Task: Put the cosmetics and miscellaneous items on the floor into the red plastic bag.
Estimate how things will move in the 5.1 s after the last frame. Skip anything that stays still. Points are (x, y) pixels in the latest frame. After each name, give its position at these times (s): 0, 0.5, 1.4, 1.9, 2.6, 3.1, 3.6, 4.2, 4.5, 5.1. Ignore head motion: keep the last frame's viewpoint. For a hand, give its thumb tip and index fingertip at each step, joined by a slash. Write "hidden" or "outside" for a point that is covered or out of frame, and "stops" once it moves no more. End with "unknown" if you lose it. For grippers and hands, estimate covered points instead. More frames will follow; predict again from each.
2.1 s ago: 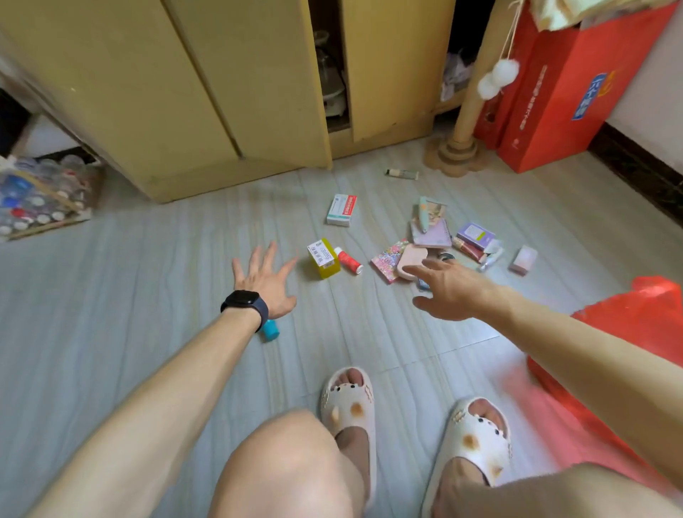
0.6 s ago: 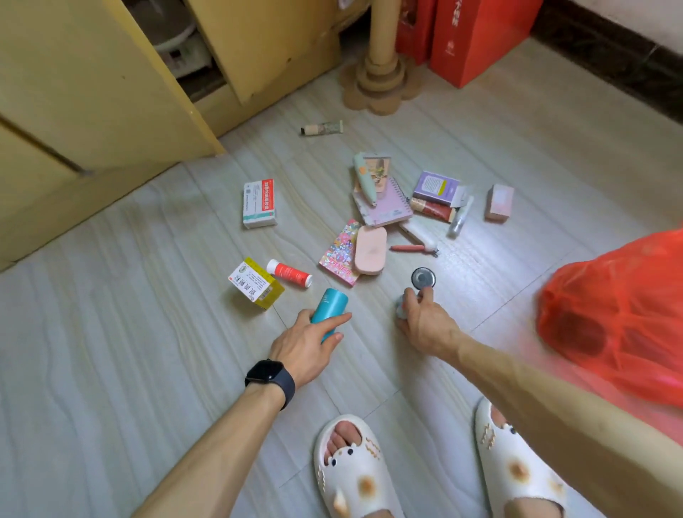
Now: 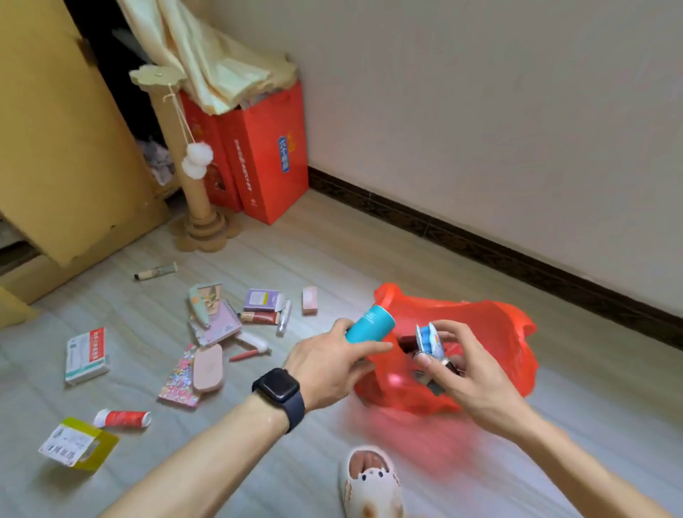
small blue-white item and round tin: (431, 350) (458, 351) hidden hidden (435, 371) stops
yellow box with white label: (79, 445) (79, 445) (79, 445) (79, 445) (137, 489) (234, 389) (423, 356) (394, 361) (386, 360) (386, 360)
pink oval case: (208, 367) (208, 367) (208, 367) (208, 367) (207, 435) (312, 402) (460, 354) stops
colorful patterned booklet: (181, 379) (181, 379) (181, 379) (181, 379) (193, 420) (235, 454) (235, 454) (235, 454) (235, 454) (245, 441)
left hand: (375, 362)/(393, 339) (416, 351)/(413, 341) (164, 381)/(173, 324) (109, 460)/(74, 413) (159, 488)/(134, 465) (253, 419)/(244, 372) (421, 382)/(430, 345) (378, 377)/(386, 360) (300, 383)/(310, 362) (262, 461)/(248, 399)
right hand: (418, 358)/(427, 330) (447, 351)/(451, 337) (293, 350)/(270, 304) (242, 389)/(201, 375) (213, 431)/(211, 421) (296, 436)/(297, 367) (442, 348)/(450, 337) (446, 376)/(443, 320) (363, 368)/(354, 320) (242, 354)/(249, 315)

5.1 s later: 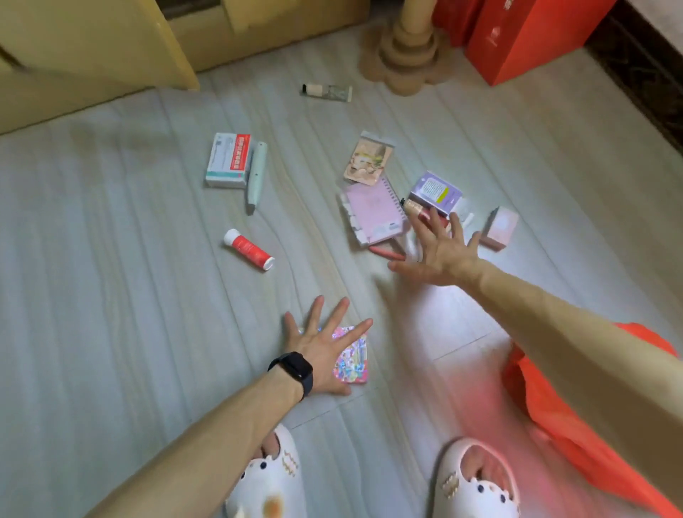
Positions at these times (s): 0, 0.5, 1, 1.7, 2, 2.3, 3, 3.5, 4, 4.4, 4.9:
colorful patterned booklet: (347, 355) (314, 359) (324, 351) outside outside (618, 440) stops
white and pink handled tool: (393, 251) (380, 326) (468, 385) outside outside (638, 407) stops
red and cream tube with black cap: (423, 214) (402, 286) (402, 325) (402, 325) (402, 325) (402, 325) (402, 325) (402, 325) (378, 301) (343, 317) (366, 248)
slim clear tube with white cap: (461, 242) (461, 242) (461, 242) (461, 242) (461, 242) (461, 242) (461, 242) (461, 242) (469, 237) (473, 280) (469, 322)
small pale pink box: (499, 228) (499, 228) (499, 228) (499, 228) (499, 228) (499, 228) (499, 228) (499, 228) (501, 226) (506, 265) (428, 287)
left hand: (356, 390)/(369, 316) (322, 383)/(315, 317) (337, 408)/(336, 295) outside outside (631, 370)/(663, 356) outside (420, 328)/(420, 272) (379, 325)/(390, 301) (336, 341)/(353, 322) (358, 286)/(379, 255)
right hand: (387, 261)/(412, 214) (388, 332)/(398, 312) (470, 429)/(505, 463) outside outside outside outside (500, 364)/(511, 330) (453, 241)/(482, 225) (469, 271)/(493, 250) (465, 313)/(470, 324)

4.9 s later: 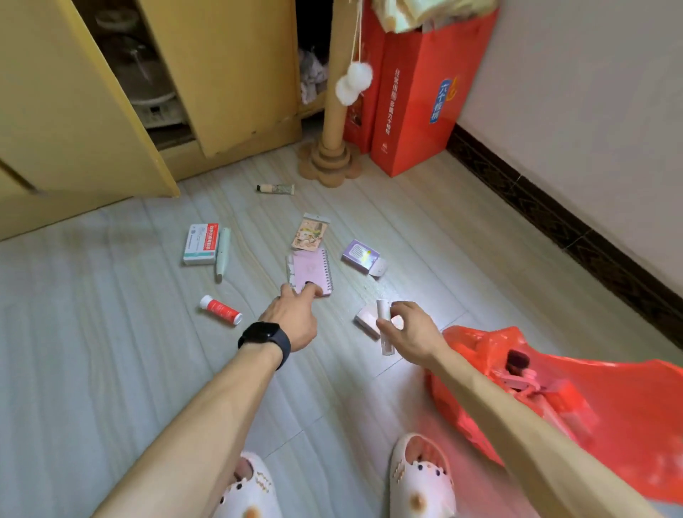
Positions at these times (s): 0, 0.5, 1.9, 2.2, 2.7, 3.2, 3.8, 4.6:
red and cream tube with black cap: (309, 285) (621, 329) hidden hidden hidden hidden hidden hidden
slim clear tube with white cap: (384, 326) (654, 391) hidden hidden hidden hidden hidden hidden
small pale pink box: (369, 320) (369, 320) (369, 320) (369, 320) (361, 322) (420, 410) (653, 440) (586, 470)
red tube with white cap: (221, 310) (221, 310) (221, 310) (221, 310) (235, 349) (320, 333) (587, 424) (542, 437)
left hand: (306, 310)/(319, 289) (596, 367)/(632, 343) (324, 334)/(310, 292) (265, 325)/(245, 292) (248, 364)/(247, 342) (335, 363)/(337, 328) (570, 459)/(572, 412) (392, 276)/(397, 225)
right hand: (379, 319)/(386, 328) (651, 382)/(647, 379) (397, 318)/(409, 274) (352, 332)/(365, 291) (362, 337)/(347, 323) (419, 413)/(403, 377) (626, 425)/(614, 386) (460, 328)/(454, 280)

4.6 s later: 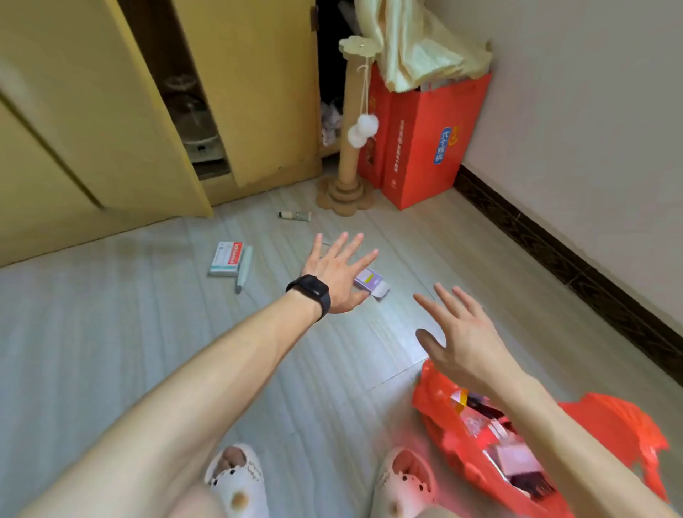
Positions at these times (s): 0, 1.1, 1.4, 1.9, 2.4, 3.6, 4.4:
red plastic bag: (528, 449) (528, 449) (528, 449) (528, 449) (528, 449) (496, 444) (505, 440)
mint green pen-shaped device: (243, 267) (243, 267) (259, 303) (267, 324) (419, 291) hidden hidden
lilac spiral notebook: hidden (306, 287) (312, 307) (323, 329) (488, 332) (577, 457) (577, 457)
white, red and teal medicine box: (226, 257) (226, 257) (241, 291) (251, 314) (256, 331) stops
left hand: (370, 287)/(376, 245) (250, 283)/(239, 263) (263, 322)/(254, 301) (261, 326)/(251, 322) (410, 296)/(392, 284) (447, 335)/(494, 328) (437, 359)/(488, 340)
right hand: (420, 331)/(418, 291) (293, 308)/(301, 285) (301, 334)/(309, 313) (330, 363)/(318, 328) (476, 368)/(481, 303) (569, 448)/(577, 436) (589, 455)/(599, 433)

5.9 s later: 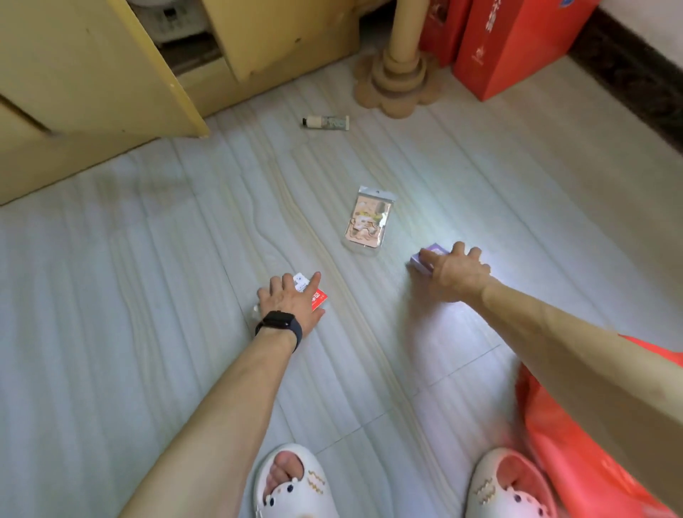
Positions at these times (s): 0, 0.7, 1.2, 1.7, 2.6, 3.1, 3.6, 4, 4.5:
white, red and teal medicine box: (304, 294) outside outside (652, 391) stops
purple box with open flap: (432, 260) outside outside outside stops
green patterned hand cream tube: (326, 123) (326, 123) (326, 123) (326, 123) (326, 123) (326, 123) (326, 123) (333, 119) (350, 184)
left hand: (323, 302)/(314, 266) outside outside (657, 387)/outside (316, 341)/(305, 275) (324, 284)/(317, 250) (325, 173)/(320, 145) (332, 132)/(328, 113) (343, 192)/(340, 180)
right hand: (421, 268)/(423, 262) outside outside outside (459, 359)/(454, 275) (351, 243)/(376, 205) (353, 235)/(371, 207) (354, 233)/(372, 206) (354, 229)/(373, 203)

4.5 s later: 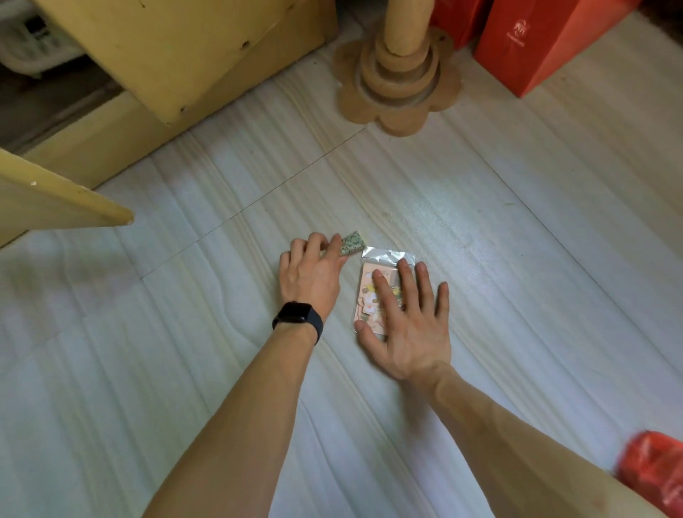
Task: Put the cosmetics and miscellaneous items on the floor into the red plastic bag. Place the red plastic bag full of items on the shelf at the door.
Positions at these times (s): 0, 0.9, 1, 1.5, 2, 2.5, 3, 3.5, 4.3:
red plastic bag: (653, 470) (653, 470) (653, 470) (653, 470) (653, 470) (664, 483) (570, 435) (367, 355) outside
cartoon card in clear packet: (381, 294) (425, 428) (469, 423) outside outside (346, 396) stops
green patterned hand cream tube: (347, 245) (309, 481) outside hidden outside hidden hidden hidden hidden
left hand: (339, 258)/(334, 241) (302, 497)/(291, 471) outside/(299, 512) unknown
right hand: (362, 320)/(382, 273) (447, 515)/(409, 458) (493, 517)/(449, 473) unknown

